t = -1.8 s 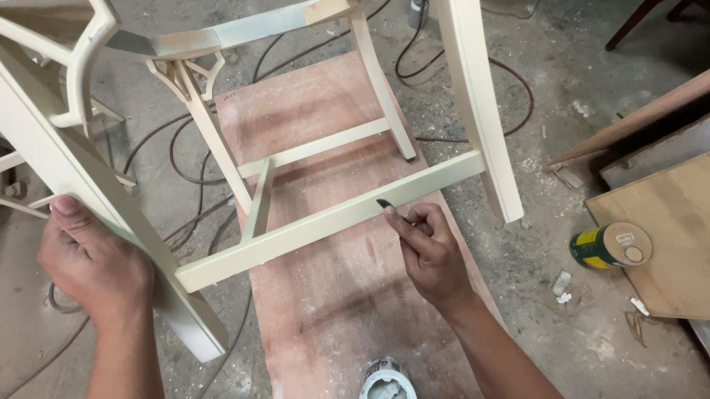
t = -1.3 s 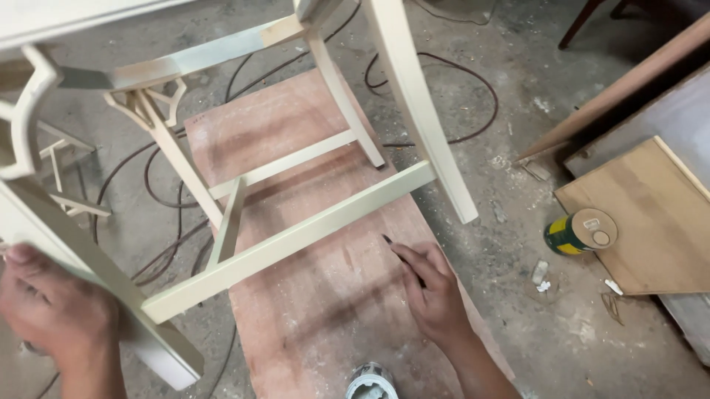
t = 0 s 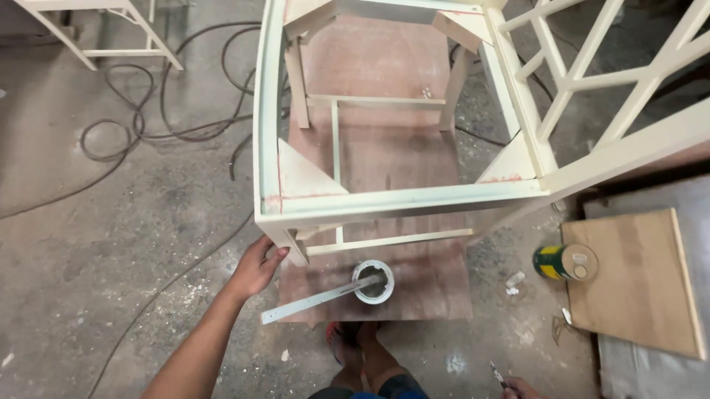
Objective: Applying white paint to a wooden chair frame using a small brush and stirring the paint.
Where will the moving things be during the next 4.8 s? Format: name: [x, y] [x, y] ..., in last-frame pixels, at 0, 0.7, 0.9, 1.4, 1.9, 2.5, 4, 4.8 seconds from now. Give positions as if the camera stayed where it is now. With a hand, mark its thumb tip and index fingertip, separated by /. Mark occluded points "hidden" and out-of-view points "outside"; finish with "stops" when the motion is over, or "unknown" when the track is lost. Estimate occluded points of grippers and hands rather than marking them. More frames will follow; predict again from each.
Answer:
cream wooden chair frame: [416, 202] [418, 236] stops
small dark brush: [500, 379] [511, 384] [507, 374] [542, 339] [500, 320] [419, 282] [427, 300] [507, 344]
long flat stirring stick: [322, 298] [322, 298] [322, 298] [346, 301] [352, 306] [367, 349] [362, 340] [356, 337]
left hand: [287, 247]/[288, 237] [296, 292]/[283, 272] [343, 309]/[325, 278] [356, 288]/[361, 284] [361, 290]/[366, 284] [375, 320]/[376, 311] [376, 313]/[364, 306] [341, 192]/[329, 170]
right hand: [508, 390]/[502, 384] outside/[513, 386] [518, 384]/[509, 378] [553, 349]/[547, 344] [505, 325]/[499, 322] [417, 285]/[412, 281] [426, 295]/[419, 292] [501, 342]/[494, 337]

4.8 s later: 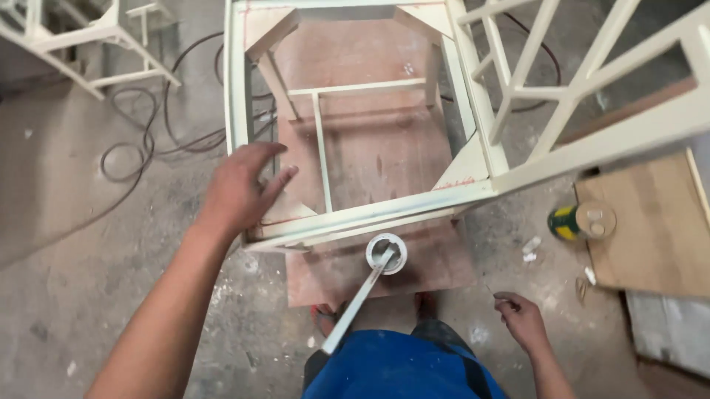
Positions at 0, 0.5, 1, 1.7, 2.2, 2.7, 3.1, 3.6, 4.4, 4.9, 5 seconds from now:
small dark brush: [505, 303] [430, 278] hidden hidden hidden hidden hidden hidden [426, 256] [499, 345] [498, 363]
left hand: [297, 173]/[289, 155] [324, 202]/[316, 192] [326, 195]/[311, 190] [326, 191]/[310, 191] [326, 190]/[309, 192] [325, 191]/[310, 193] [326, 190]/[311, 191] [325, 191]/[310, 191] [324, 196]/[311, 194] [316, 176]/[326, 184] [283, 156]/[317, 157]
right hand: [498, 301]/[492, 297] [429, 278]/[427, 269] [354, 243]/[354, 238] [364, 245]/[364, 241] [358, 246]/[358, 241] [356, 244]/[357, 239] [353, 245]/[348, 243] [355, 245]/[348, 241] [421, 259]/[419, 250] [502, 355]/[503, 347] [501, 373]/[502, 362]

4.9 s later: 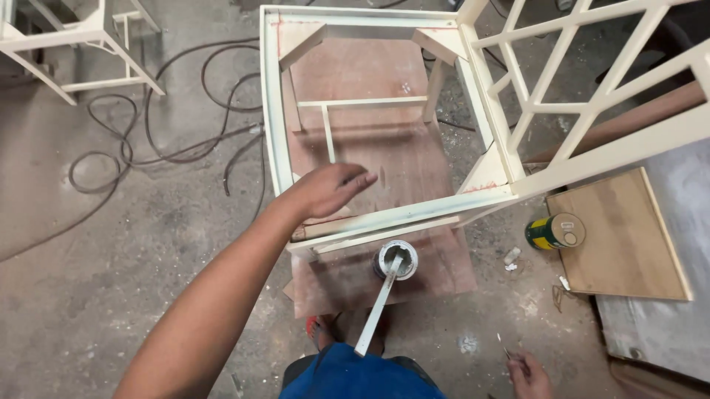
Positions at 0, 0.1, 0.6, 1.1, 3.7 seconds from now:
cream wooden chair frame: [416, 211] [416, 211] [416, 211] [416, 211] [382, 147]
small dark brush: [507, 350] [506, 368] [528, 365] [546, 316] [490, 139]
left hand: [375, 175]/[370, 187] [357, 153]/[370, 158] [391, 292]/[388, 291] [411, 244]/[413, 234] [350, 34]/[346, 33]
right hand: [511, 359]/[511, 352] [511, 377]/[510, 367] [508, 359]/[506, 359] [521, 311]/[526, 298] [492, 149]/[493, 133]

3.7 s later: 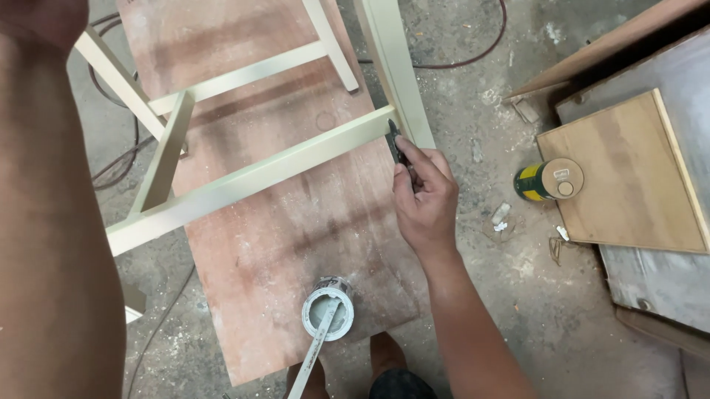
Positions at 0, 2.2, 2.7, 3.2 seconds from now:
cream wooden chair frame: [261, 175] hidden [270, 190] [188, 34]
small dark brush: [399, 152] [393, 155] [409, 162] [412, 192]
right hand: [405, 168]/[401, 141] [393, 172]/[385, 142] [410, 181]/[405, 155] [414, 207]/[406, 188]

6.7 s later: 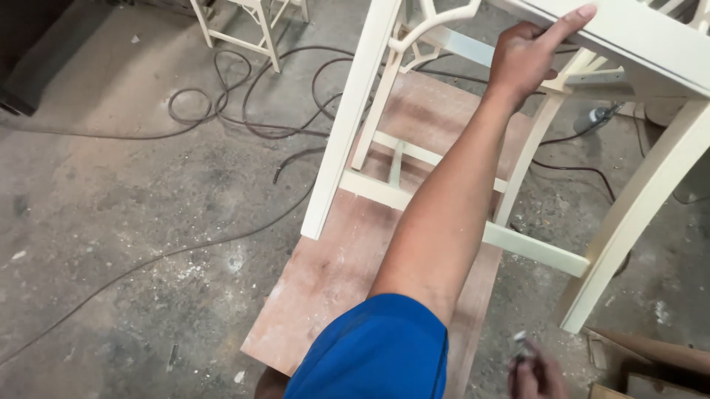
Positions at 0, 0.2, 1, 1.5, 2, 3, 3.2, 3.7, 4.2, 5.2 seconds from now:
cream wooden chair frame: [521, 144] [518, 140] [551, 93] [520, 115] [513, 98] [496, 87] [488, 137] [476, 226] [463, 311] [420, 370]
small dark brush: [524, 348] [568, 299] [527, 296] [518, 300] [526, 297] [467, 262] [423, 256] [414, 338] outside [277, 385]
left hand: [587, 13]/[578, 42] [590, 18]/[580, 39] [565, 94]/[532, 126] [561, 253]/[544, 231] [316, 126]/[302, 108] [330, 170]/[327, 181] [315, 195]/[319, 199] [299, 232]/[312, 228] [276, 294]/[296, 268] [204, 293]/[218, 259]
right hand: [526, 361]/[527, 340] [525, 290]/[553, 262] [500, 288]/[510, 272] [496, 292]/[499, 280] [500, 291]/[507, 277] [456, 281]/[473, 255] [422, 271]/[426, 254] unknown

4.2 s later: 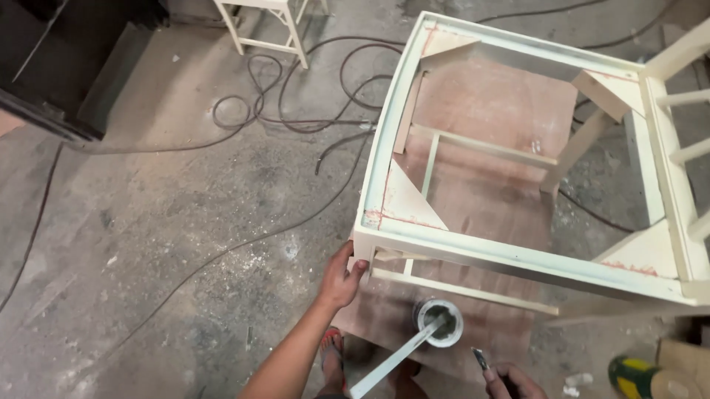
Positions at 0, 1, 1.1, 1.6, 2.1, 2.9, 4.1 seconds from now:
cream wooden chair frame: [532, 260] [499, 314] stops
small dark brush: [484, 362] [367, 342] [364, 337] [368, 319] [364, 310] stops
left hand: [362, 262]/[369, 243] [334, 250]/[334, 226] [368, 239]/[375, 211] [421, 191]/[424, 149] [428, 196]/[429, 159] stops
right hand: [487, 371]/[487, 382] [370, 344]/[364, 348] [366, 341]/[361, 345] [371, 320]/[365, 322] [366, 310]/[359, 311] [366, 304]/[360, 304] [365, 306]/[361, 322]

